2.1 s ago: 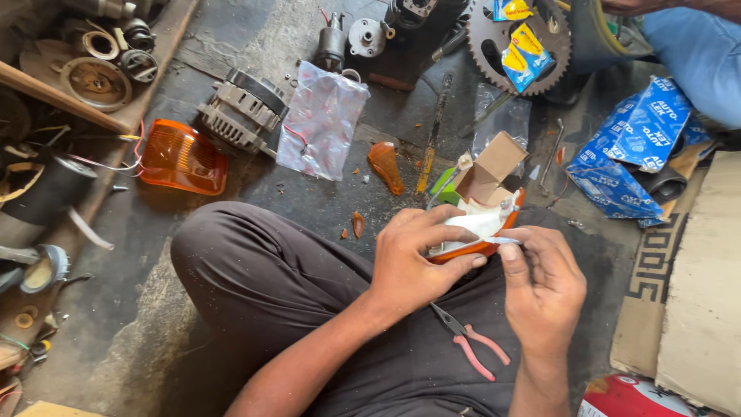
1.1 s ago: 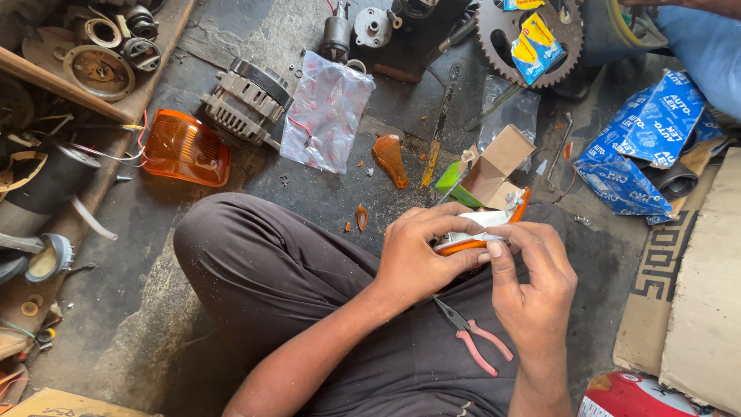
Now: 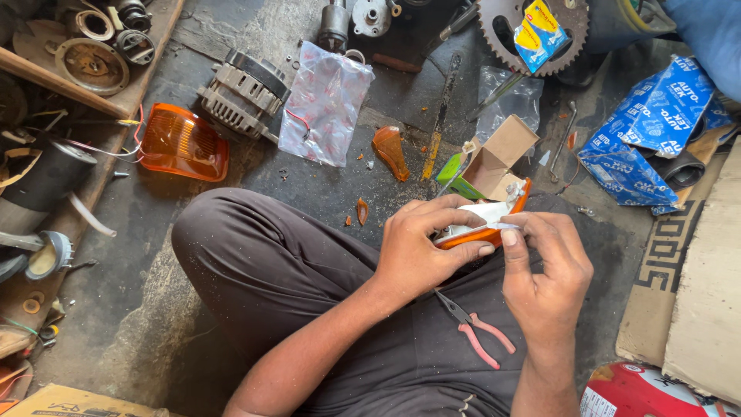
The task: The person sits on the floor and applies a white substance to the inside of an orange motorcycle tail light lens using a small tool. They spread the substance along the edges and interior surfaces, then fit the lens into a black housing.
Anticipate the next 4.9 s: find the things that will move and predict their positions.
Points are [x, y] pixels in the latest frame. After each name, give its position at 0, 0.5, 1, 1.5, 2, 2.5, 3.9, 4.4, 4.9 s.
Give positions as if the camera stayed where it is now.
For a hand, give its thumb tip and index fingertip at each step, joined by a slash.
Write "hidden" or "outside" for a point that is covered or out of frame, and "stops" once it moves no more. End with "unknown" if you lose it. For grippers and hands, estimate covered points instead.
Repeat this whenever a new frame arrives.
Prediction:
orange and white indicator lamp assembly: [485, 220] [442, 195] [317, 103] [327, 114] [312, 104] [352, 100] [481, 132] [490, 126] [486, 131]
small white glue tube: [505, 226] [526, 231] [401, 195] [308, 168] [308, 168] hidden hidden hidden hidden
left hand: [488, 253]/[476, 222] [446, 224]/[427, 193] [327, 132]/[305, 102] [332, 156]/[311, 122] [315, 151]/[294, 112] [353, 142]/[334, 108] [486, 168]/[476, 136] [495, 161]/[484, 130] [493, 161]/[453, 134]
right hand: [508, 226]/[511, 217] [528, 222]/[516, 215] [348, 146]/[345, 147] [423, 148]/[429, 139] [413, 149]/[415, 136] [455, 114]/[457, 103] [516, 144]/[508, 123] [522, 145]/[510, 123] [504, 160]/[493, 138]

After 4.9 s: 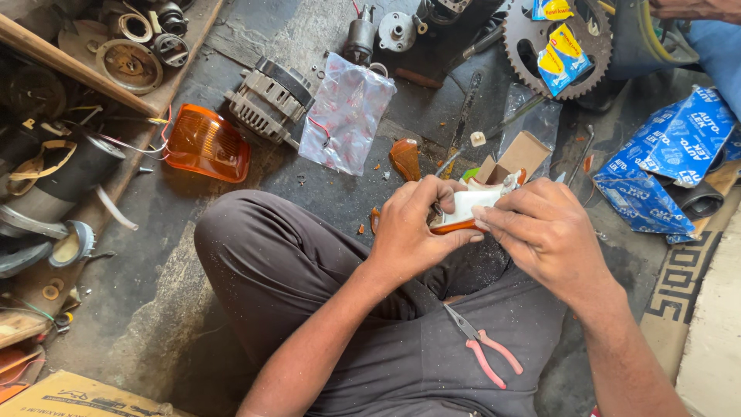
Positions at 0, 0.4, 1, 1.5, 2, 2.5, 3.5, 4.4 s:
orange and white indicator lamp assembly: [475, 206] [470, 210] [463, 206] [468, 221] [452, 223] [446, 219] [444, 213] [441, 208]
left hand: [480, 236]/[441, 206] [476, 239]/[439, 205] [471, 234]/[432, 195] [469, 253]/[446, 203] [451, 264]/[439, 201] [448, 259]/[436, 195] [442, 254]/[433, 191] [443, 249]/[429, 188]
right hand: [491, 237]/[481, 215] [484, 244]/[472, 220] [498, 227]/[500, 184] [417, 241]/[533, 205] [419, 266]/[519, 212] [455, 256]/[468, 210] [437, 266]/[442, 219] [452, 257]/[445, 217]

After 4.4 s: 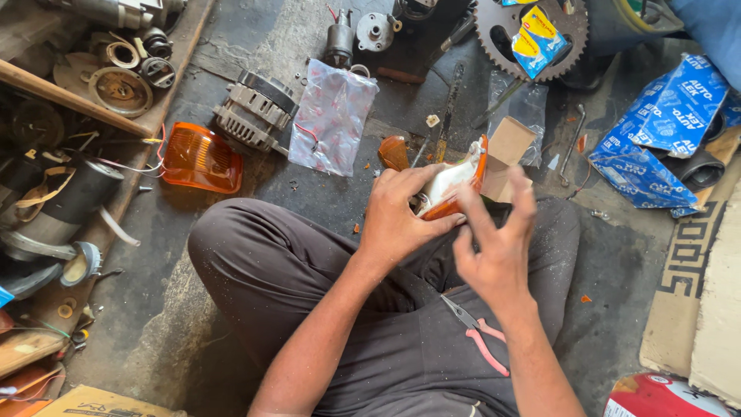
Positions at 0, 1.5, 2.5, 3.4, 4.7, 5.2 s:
orange and white indicator lamp assembly: [453, 185] [463, 194] [477, 221] [477, 214] [454, 183] [391, 140]
small white glue tube: hidden hidden hidden hidden [439, 237] [410, 186]
left hand: [457, 222]/[441, 169] [459, 235]/[447, 174] [466, 263]/[474, 197] [463, 256]/[464, 190] [454, 222]/[439, 162] [404, 175]/[370, 128]
right hand: [466, 229]/[456, 192] [526, 188]/[532, 176] [519, 233]/[511, 206] [501, 263]/[530, 207] [508, 234]/[523, 218] [412, 190]/[425, 185]

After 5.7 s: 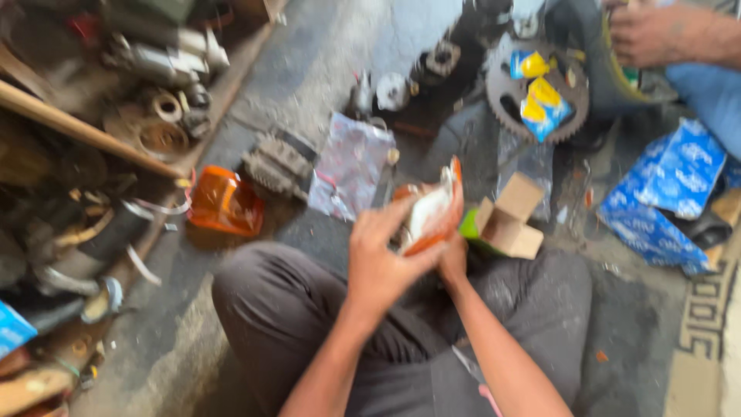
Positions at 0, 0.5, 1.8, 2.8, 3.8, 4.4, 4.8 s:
orange and white indicator lamp assembly: [433, 215] [523, 359] outside [476, 351] [483, 355] [494, 366] [502, 370]
small white glue tube: [420, 241] [417, 254] [401, 260] hidden [559, 346] [565, 356] [568, 364]
left hand: [443, 247]/[420, 195] [498, 394]/[491, 322] outside/[475, 402] [454, 415]/[452, 337] [477, 416]/[443, 376] outside/[451, 386] outside/[458, 393]
right hand: [433, 217]/[429, 205] [416, 250]/[416, 245] [394, 254]/[402, 251] [458, 262]/[423, 258] [562, 358]/[559, 336] [571, 369]/[570, 349] [578, 380]/[580, 356]

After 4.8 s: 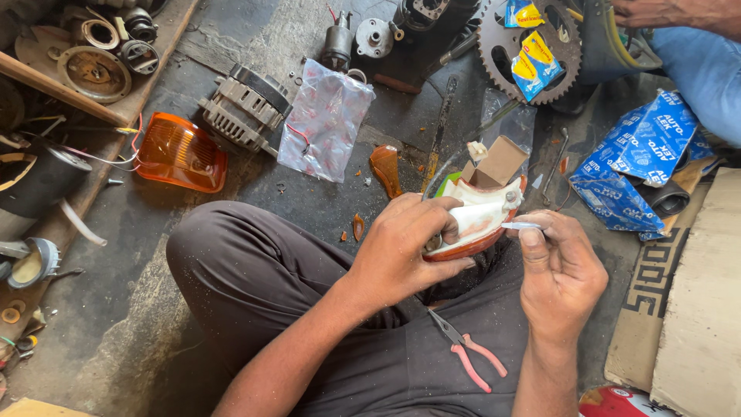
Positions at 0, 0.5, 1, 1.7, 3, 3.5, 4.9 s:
orange and white indicator lamp assembly: [475, 222] [482, 229] [490, 227] [493, 228] [502, 220] [504, 218] [501, 205]
small white glue tube: [522, 225] [531, 233] [533, 228] [530, 234] [520, 236] [522, 233] [550, 209]
left hand: [466, 270]/[442, 238] [478, 273]/[446, 236] [483, 271]/[454, 236] [485, 273]/[458, 237] [493, 265]/[469, 229] [493, 260]/[471, 225] [493, 249]/[465, 216]
right hand: [528, 231]/[531, 218] [536, 241]/[541, 234] [539, 235]/[547, 225] [534, 238]/[538, 227] [523, 238]/[537, 228] [523, 236]/[534, 226] [554, 210]/[563, 202]

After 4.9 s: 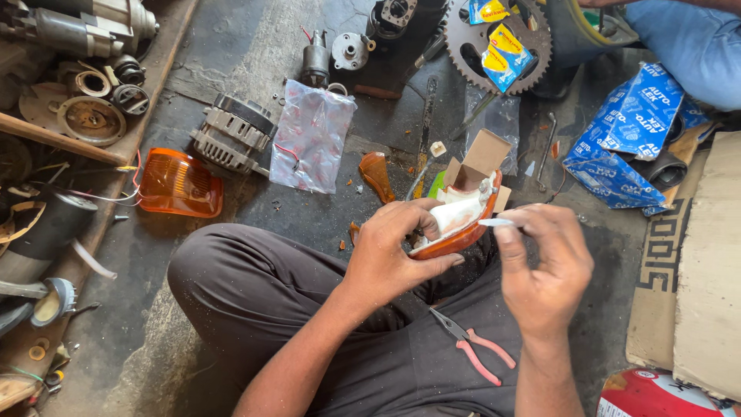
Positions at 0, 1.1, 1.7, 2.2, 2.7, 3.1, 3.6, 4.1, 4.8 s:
orange and white indicator lamp assembly: [457, 221] [456, 221] [461, 205] [458, 217] [463, 217] stops
small white glue tube: [499, 222] [506, 206] [510, 186] [514, 172] [586, 218] [515, 244] [504, 244] [495, 248] [532, 232]
left hand: [455, 264]/[425, 236] [450, 263]/[421, 233] [461, 244]/[430, 176] [442, 256]/[431, 189] [452, 273]/[453, 234] [453, 272]/[456, 237] [459, 275]/[458, 236] [463, 271]/[461, 236] [467, 271]/[463, 228]
right hand: [503, 223]/[511, 214] [508, 210]/[512, 202] [480, 210]/[463, 194] [522, 185]/[526, 181] [594, 232]/[592, 226] [525, 248]/[527, 242] [506, 241]/[516, 234] [498, 244]/[508, 238] [545, 239]/[554, 229]

